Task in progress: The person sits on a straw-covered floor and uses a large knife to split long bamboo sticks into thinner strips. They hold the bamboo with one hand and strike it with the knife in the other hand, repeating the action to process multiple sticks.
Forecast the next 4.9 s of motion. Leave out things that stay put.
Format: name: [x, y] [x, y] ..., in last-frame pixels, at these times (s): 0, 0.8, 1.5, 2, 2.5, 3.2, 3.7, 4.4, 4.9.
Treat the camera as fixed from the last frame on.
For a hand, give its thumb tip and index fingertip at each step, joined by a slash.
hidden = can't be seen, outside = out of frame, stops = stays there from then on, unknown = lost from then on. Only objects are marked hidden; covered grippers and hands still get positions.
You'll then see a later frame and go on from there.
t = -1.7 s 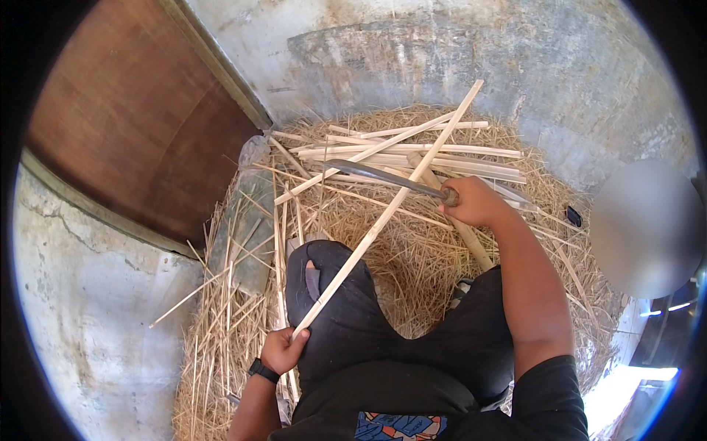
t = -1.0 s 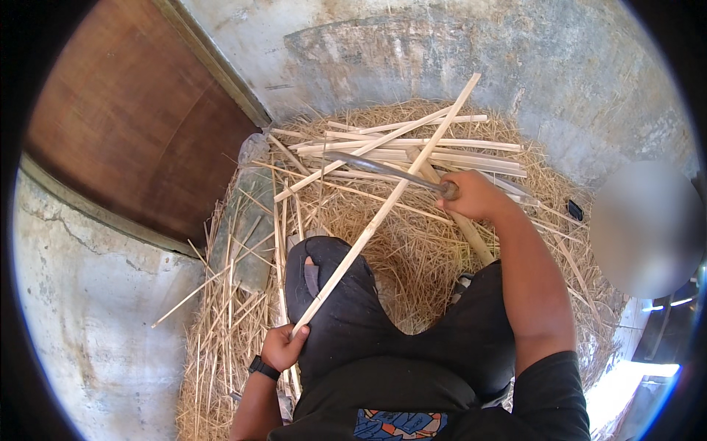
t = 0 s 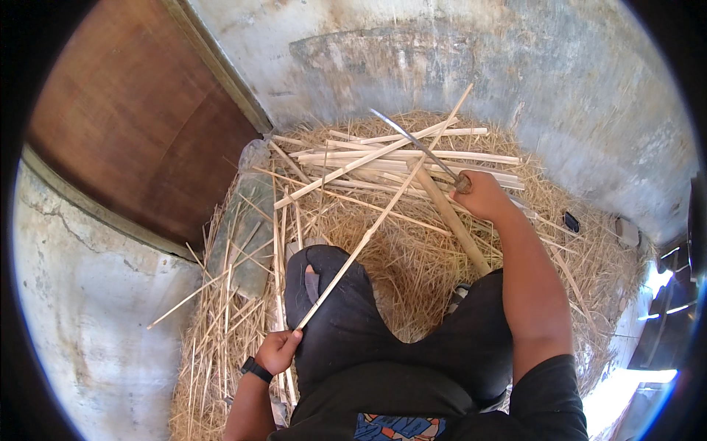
large knife with wooden handle: [428, 152] [377, 222] [378, 217] [363, 243] [388, 202] [372, 228] [428, 143] [383, 173] [379, 170]
right hand: [450, 199]/[457, 187] [435, 232]/[435, 217] [436, 221]/[438, 209] [427, 238]/[425, 224] [436, 226]/[437, 212] [426, 235]/[430, 218] [452, 192]/[463, 179] [437, 205]/[450, 183] [426, 205]/[435, 187]

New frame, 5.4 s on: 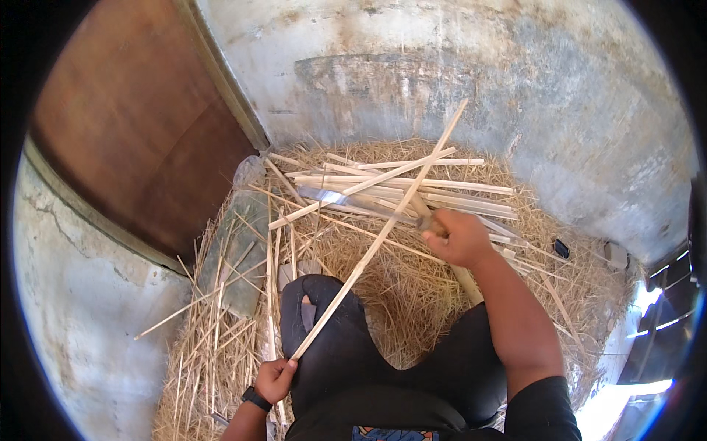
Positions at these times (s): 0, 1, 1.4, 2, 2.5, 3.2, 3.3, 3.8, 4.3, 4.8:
long bamboo strip: [382, 235] [316, 231] [355, 223] [361, 223] [360, 232] [357, 227] [359, 225] [361, 222] [346, 240] [343, 230]
large knife with wooden handle: [372, 208] [328, 226] [351, 218] [382, 197] [391, 203] [341, 289] [345, 284] [343, 286] [340, 290] [336, 301]
left hand: [292, 361]/[289, 378] [268, 387]/[272, 409] [282, 374]/[278, 394] [294, 362]/[289, 377] [290, 362]/[290, 377] [290, 358]/[291, 375] [290, 360]/[291, 376] [290, 360]/[291, 376] [278, 370]/[280, 391] [285, 371]/[288, 390]
right hand: [426, 236]/[434, 227] [382, 235]/[389, 219] [407, 238]/[423, 226] [428, 236]/[439, 228] [427, 237]/[440, 234] [399, 291]/[413, 274] [400, 283]/[413, 269] [399, 281]/[413, 267] [394, 286]/[410, 269] [394, 284]/[404, 269]

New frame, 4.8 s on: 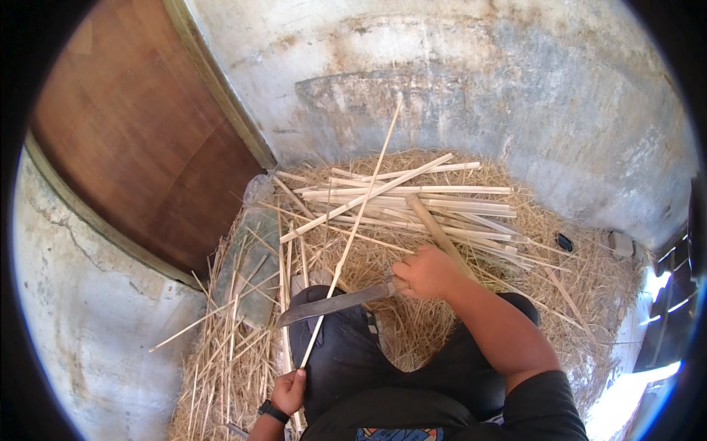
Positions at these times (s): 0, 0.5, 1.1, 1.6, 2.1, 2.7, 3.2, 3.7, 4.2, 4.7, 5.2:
long bamboo strip: [351, 236] [370, 246] stops
large knife with wooden handle: [347, 300] [360, 276] [397, 215] [371, 259] [356, 285] [370, 252] [352, 288] [383, 227] [397, 198] [363, 257] [370, 241]
right hand: [401, 282]/[409, 267] [414, 262]/[421, 254] [425, 244]/[434, 236] [416, 258]/[424, 251] [410, 264]/[417, 256] [424, 251]/[426, 242] [413, 269]/[417, 259] [427, 246]/[431, 238] [439, 237]/[443, 227] [419, 262]/[423, 251] [426, 257]/[426, 243]

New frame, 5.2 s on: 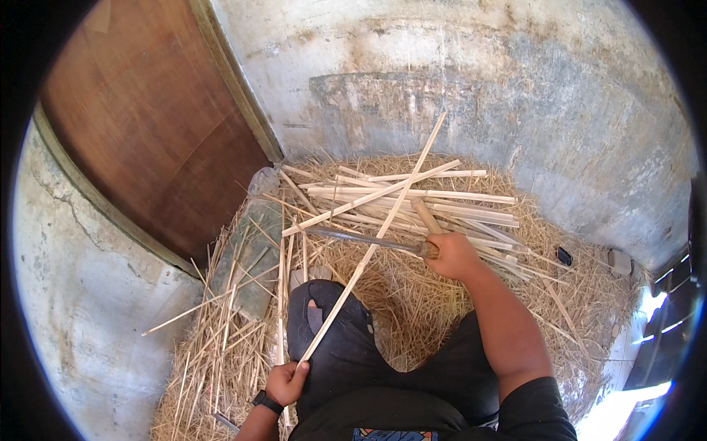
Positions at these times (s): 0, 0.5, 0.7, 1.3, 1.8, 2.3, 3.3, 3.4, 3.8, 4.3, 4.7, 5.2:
large knife with wooden handle: [376, 240] [375, 241] [376, 241] [376, 241] [375, 240] [387, 228] [410, 201] [383, 237] [409, 200] [373, 248] [393, 216] [385, 227]
right hand: [430, 260]/[430, 246] [428, 261]/[429, 245] [427, 261]/[430, 246] [426, 262]/[429, 247] [426, 262]/[429, 247] [435, 254]/[436, 242] [442, 238]/[447, 232] [429, 255]/[432, 245] [440, 240]/[445, 232] [429, 257]/[431, 246] [433, 248]/[438, 236] [433, 255]/[434, 240]

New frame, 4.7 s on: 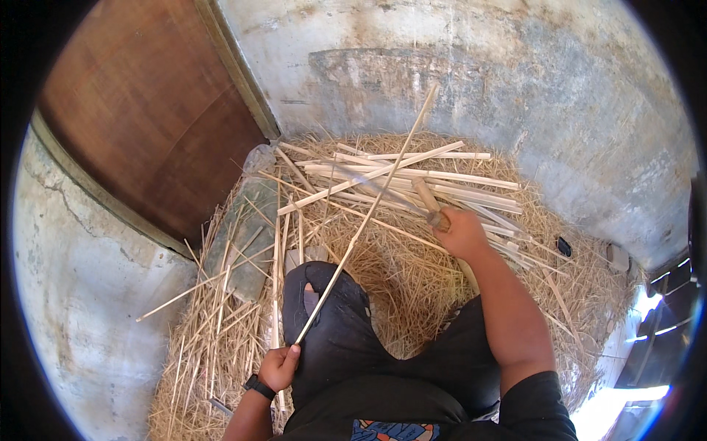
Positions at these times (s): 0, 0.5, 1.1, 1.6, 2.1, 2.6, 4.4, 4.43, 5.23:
large knife with wooden handle: [393, 196] [384, 207] [380, 205] [379, 203] [381, 202] [379, 202] [372, 230] [386, 219] [369, 241]
right hand: [434, 230]/[439, 218] [434, 238]/[435, 222] [422, 238]/[430, 222] [422, 237]/[429, 230] [420, 238]/[428, 222] [420, 237]/[428, 228] [427, 243]/[429, 232] [430, 239]/[432, 227] [430, 249]/[432, 239]

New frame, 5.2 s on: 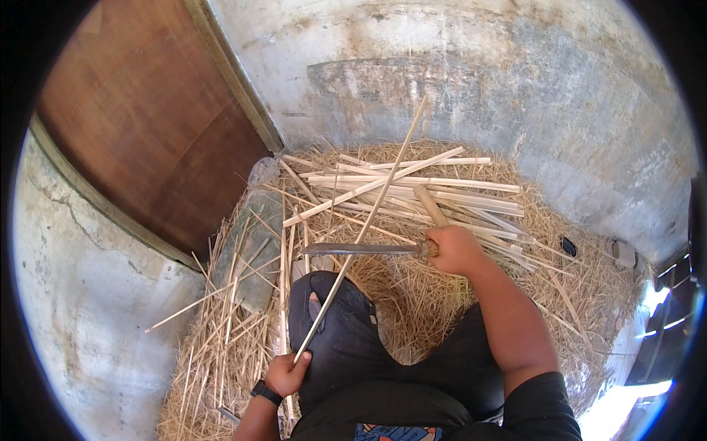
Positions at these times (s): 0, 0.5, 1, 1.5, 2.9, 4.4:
large knife with wooden handle: [372, 249] [371, 249] [369, 249] [370, 248] [401, 203] [380, 224]
right hand: [432, 256]/[434, 245] [429, 256]/[429, 243] [428, 259]/[427, 245] [430, 258]/[427, 247] [444, 237]/[442, 222] [433, 249]/[436, 233]

